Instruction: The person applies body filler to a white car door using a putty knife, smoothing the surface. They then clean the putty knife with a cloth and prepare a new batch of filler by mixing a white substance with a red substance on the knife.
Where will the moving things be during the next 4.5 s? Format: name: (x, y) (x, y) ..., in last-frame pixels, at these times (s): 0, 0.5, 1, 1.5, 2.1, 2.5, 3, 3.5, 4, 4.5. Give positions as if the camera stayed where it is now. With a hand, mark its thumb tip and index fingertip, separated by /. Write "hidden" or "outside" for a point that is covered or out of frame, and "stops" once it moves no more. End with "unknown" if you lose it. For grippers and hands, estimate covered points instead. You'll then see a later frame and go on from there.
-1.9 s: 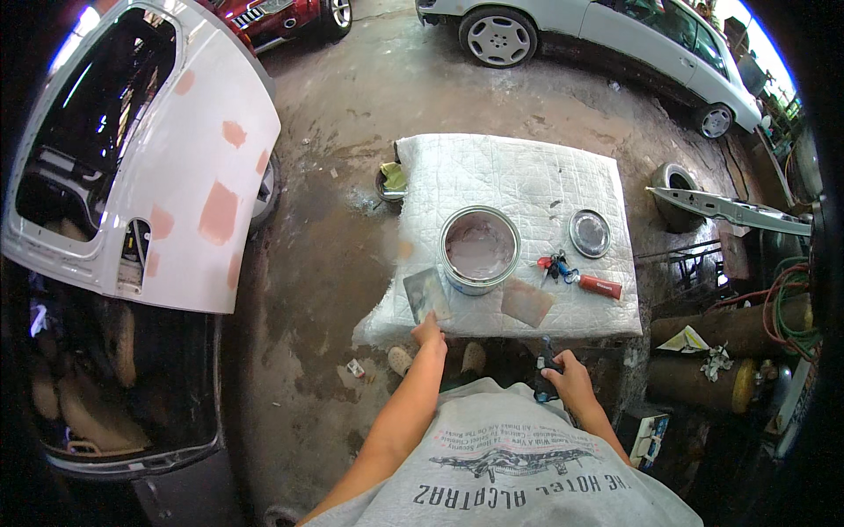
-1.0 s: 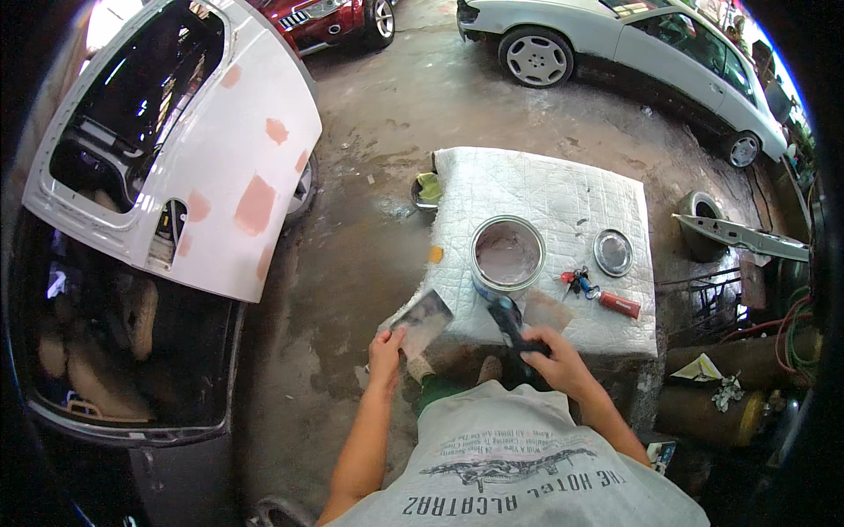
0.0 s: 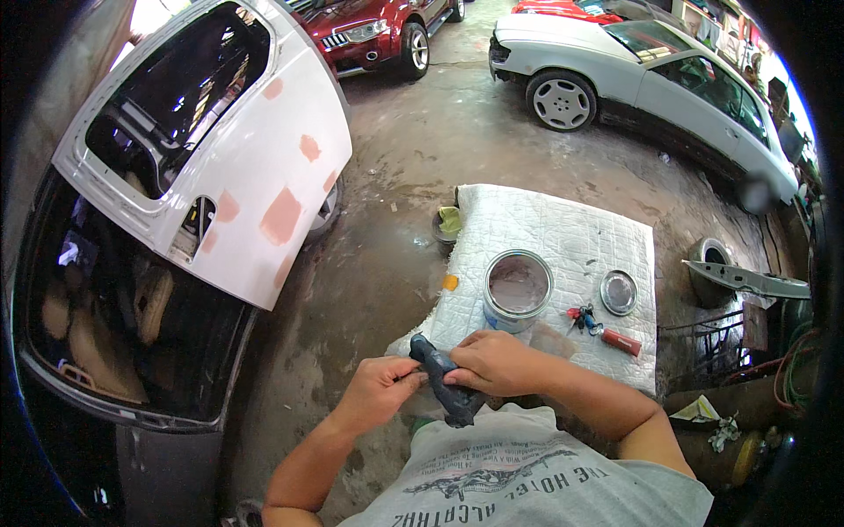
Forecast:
dark mottled metal filler spreader: (417, 373) (413, 375) (400, 371) (408, 393) (381, 375) (392, 361) (381, 352) (378, 348) (391, 369) (449, 337)
pink-stained metal filler spreader: (551, 343) (551, 343) (551, 343) (551, 343) (551, 343) (551, 343) (546, 345) (543, 344) (578, 339) (416, 346)
dark blue cloth: (446, 379) (438, 381) (475, 334) (435, 384) (508, 390) (573, 292) (566, 263) stops
left hand: (423, 378)/(420, 379) (418, 382)/(412, 379) (372, 368)/(366, 366) (413, 394)/(406, 391) (364, 387)/(351, 364) (369, 364)/(379, 352) (357, 358)/(364, 348) (351, 355)/(358, 341) (372, 372)/(373, 357) (444, 369)/(445, 354)
right hand: (446, 382)/(460, 367) (446, 389)/(462, 374) (490, 347)/(494, 335) (445, 400)/(465, 379) (517, 384)/(507, 392) (586, 308)/(577, 315) (546, 372)/(559, 341) (548, 371)/(558, 340) (592, 353)/(588, 343) (444, 362)/(434, 359)

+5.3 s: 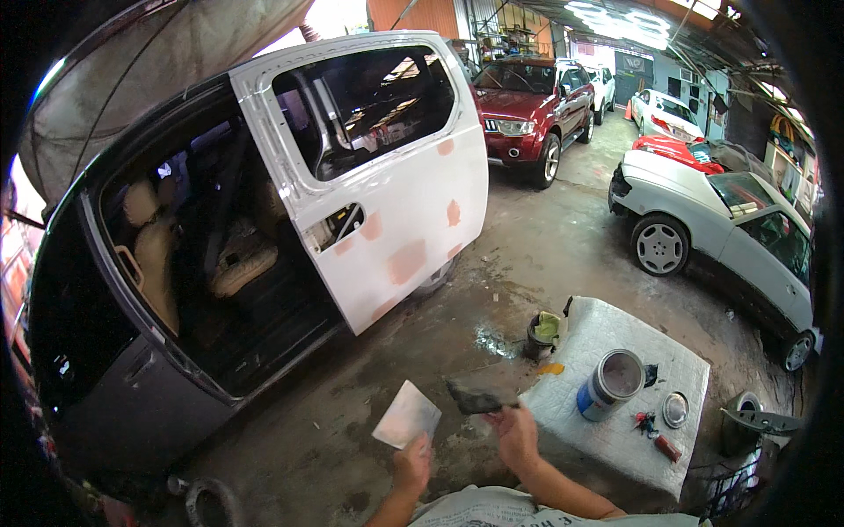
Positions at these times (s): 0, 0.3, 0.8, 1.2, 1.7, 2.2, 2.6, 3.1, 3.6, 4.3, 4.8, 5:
dark mottled metal filler spreader: (480, 398) (483, 416) (328, 467) (339, 452) (322, 478) (361, 444) (340, 466) (362, 438) (369, 428) (338, 465) (358, 447) (374, 431)
pink-stained metal filler spreader: (406, 416) (364, 441) (351, 417) (347, 421) (353, 428) (354, 446) (350, 427) (359, 447) (361, 452) (352, 431) (359, 438) (362, 451)
left hand: (419, 436)/(419, 426) (372, 458)/(373, 440) (372, 450)/(380, 435) (353, 462)/(357, 441) (341, 410)/(378, 421) (367, 468)/(350, 424) (358, 454)/(349, 420) (370, 461)/(355, 423) (370, 465)/(362, 431) (360, 463)/(351, 432) (365, 462)/(358, 433) (371, 468)/(360, 431)
right hand: (506, 412)/(501, 396) (499, 409)/(488, 402) (341, 483)/(316, 461) (350, 467)/(328, 441) (339, 489)/(313, 469) (378, 459)/(357, 432) (357, 476)/(334, 453) (374, 456)/(356, 429) (374, 450)/(363, 423) (353, 478)/(331, 459) (372, 462)/(360, 440) (378, 448)/(371, 421)

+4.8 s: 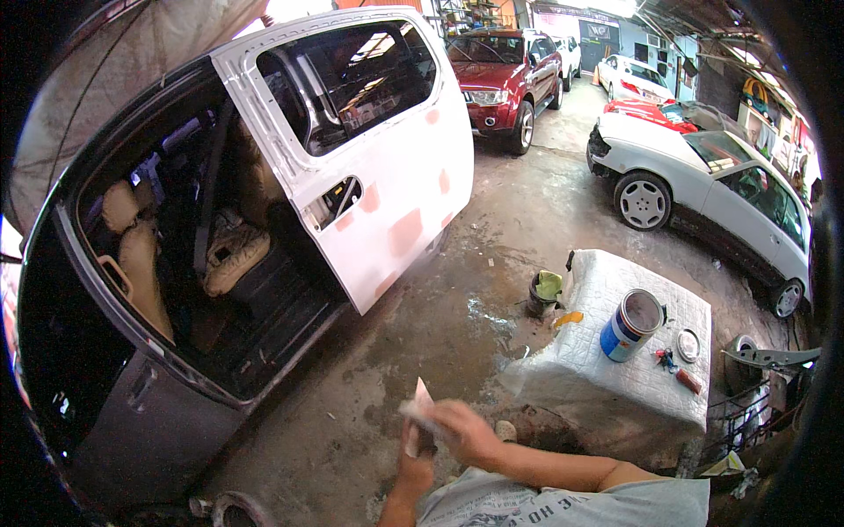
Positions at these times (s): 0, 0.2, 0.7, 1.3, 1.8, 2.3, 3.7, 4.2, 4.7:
dark mottled metal filler spreader: (425, 419) (438, 398) (421, 427) (437, 417) (425, 435) (454, 370) (459, 393) (453, 425) (420, 460)
pink-stained metal filler spreader: (419, 411) (427, 424) (417, 405) (429, 405) (418, 403) (446, 438) (400, 443) (408, 426) (429, 413)
left hand: (432, 434)/(415, 406) (440, 440)/(420, 402) (435, 436)/(417, 402) (443, 432)/(423, 396) (434, 433)/(413, 398) (451, 455)/(450, 428) (379, 439)/(385, 428) (401, 416)/(391, 404) (442, 434)/(441, 413)
right hand: (441, 432)/(426, 411) (444, 416)/(432, 388) (429, 432)/(419, 412) (445, 424)/(432, 402) (433, 443)/(421, 420) (454, 389)/(448, 364) (462, 410)/(450, 383) (450, 443)/(438, 413) (441, 459)/(417, 441)

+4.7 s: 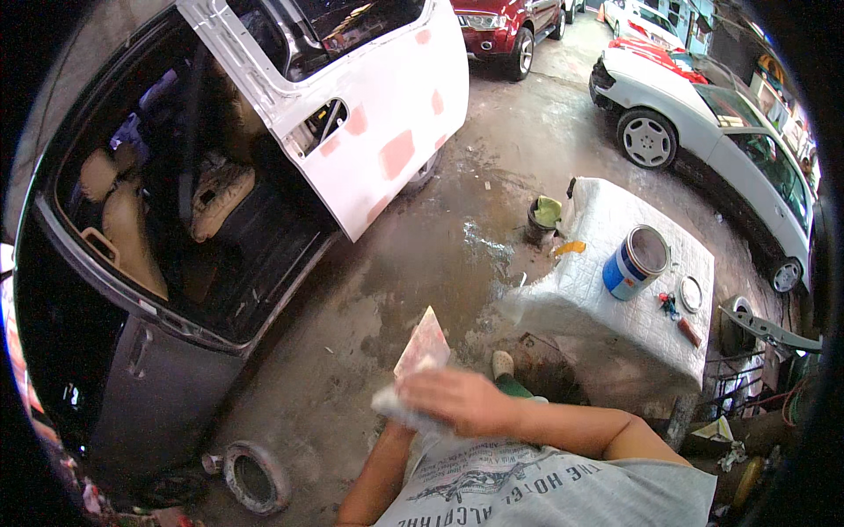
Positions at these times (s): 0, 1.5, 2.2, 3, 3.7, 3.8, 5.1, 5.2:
dark mottled metal filler spreader: (411, 408) (468, 296) (468, 349) (444, 326) (443, 322) (449, 320) (456, 295) (453, 290)
pink-stained metal filler spreader: (422, 349) (421, 376) (384, 362) (399, 392) (489, 293) (494, 283) (476, 338) (474, 346)
left hand: (436, 374)/(434, 350) (420, 389)/(424, 377) (371, 378)/(376, 358) (397, 402)/(382, 384) (450, 349)/(447, 325) (455, 348)/(452, 323) (464, 307)/(449, 291) (471, 310)/(454, 289)
right hand: (434, 406)/(407, 387) (471, 270)/(476, 253) (481, 351)/(476, 334) (468, 321)/(463, 321) (496, 298)/(475, 301) (504, 286)/(486, 286) (495, 347)/(475, 319) (492, 337)/(473, 309)

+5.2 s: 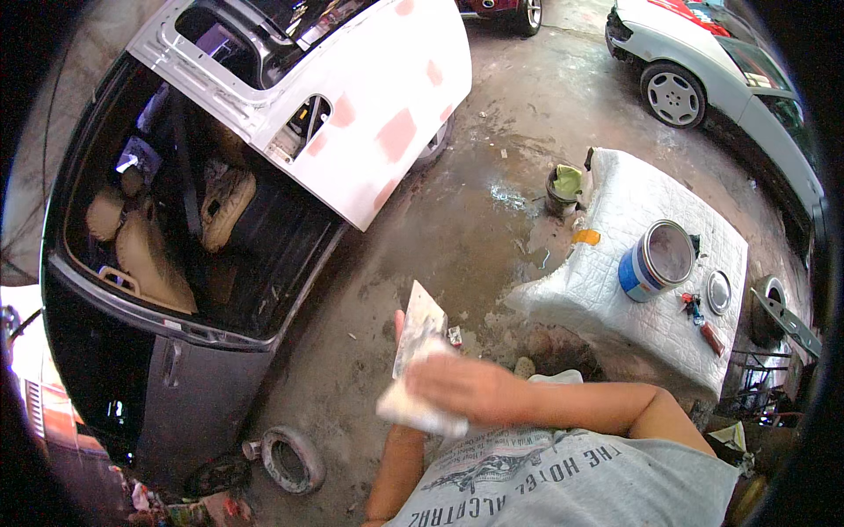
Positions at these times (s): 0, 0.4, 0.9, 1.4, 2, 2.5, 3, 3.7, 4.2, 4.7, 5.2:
dark mottled metal filler spreader: (421, 324) (430, 314) (422, 299) (423, 307) (417, 323) (424, 305) (442, 334) (454, 315) (433, 312) (394, 314) (396, 321)
pink-stained metal filler spreader: (421, 403) (437, 346) (426, 371) (421, 361) (431, 308) (463, 323) (477, 312) (488, 312) (473, 328) (504, 293) (478, 281)
left hand: (435, 351)/(426, 319) (438, 345)/(418, 307) (454, 338)/(424, 298) (432, 345)/(423, 309) (444, 364)/(427, 309) (432, 320)/(415, 274) (468, 345)/(451, 304) (466, 325)/(452, 275) (454, 315)/(432, 267) (385, 326)/(398, 297) (375, 325)/(392, 299)
right hand: (447, 389)/(419, 367) (454, 363)/(429, 338) (455, 364)/(431, 343) (444, 367)/(419, 342) (447, 339)/(427, 298) (458, 339)/(448, 312) (474, 315)/(465, 284) (487, 321)/(477, 299) (470, 338)/(461, 312) (495, 309)/(493, 272) (474, 315)/(466, 268)

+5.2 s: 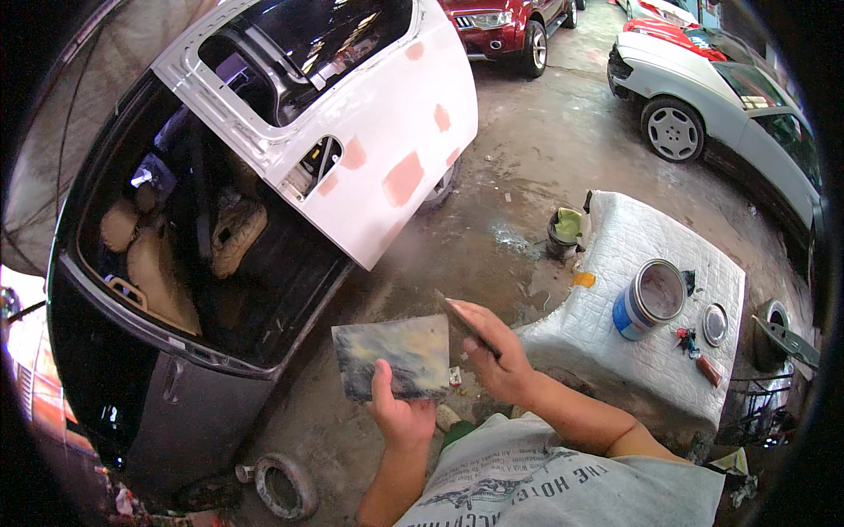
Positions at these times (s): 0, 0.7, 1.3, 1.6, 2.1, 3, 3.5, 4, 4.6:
dark mottled metal filler spreader: (392, 357) (433, 356) (429, 372) (437, 371) (440, 383) (439, 370) (463, 384) (436, 340) (475, 371)
pink-stained metal filler spreader: (467, 324) (447, 374) (438, 361) (445, 344) (495, 328) (461, 341) (483, 304) (484, 378) (518, 373)
left hand: (373, 360)/(389, 338) (461, 399)/(449, 363) (453, 384)/(425, 345) (458, 390)/(431, 349) (417, 389)/(429, 379) (436, 395)/(437, 361) (464, 393)/(460, 378) (435, 362)/(437, 354) (455, 372)/(463, 378)
right hand: (462, 354)/(455, 312) (454, 397)/(430, 374) (451, 392)/(429, 364) (451, 382)/(433, 350) (489, 345)/(476, 315) (483, 365)/(471, 340) (483, 281)/(487, 265) (479, 351)/(476, 346) (509, 350)/(504, 351)

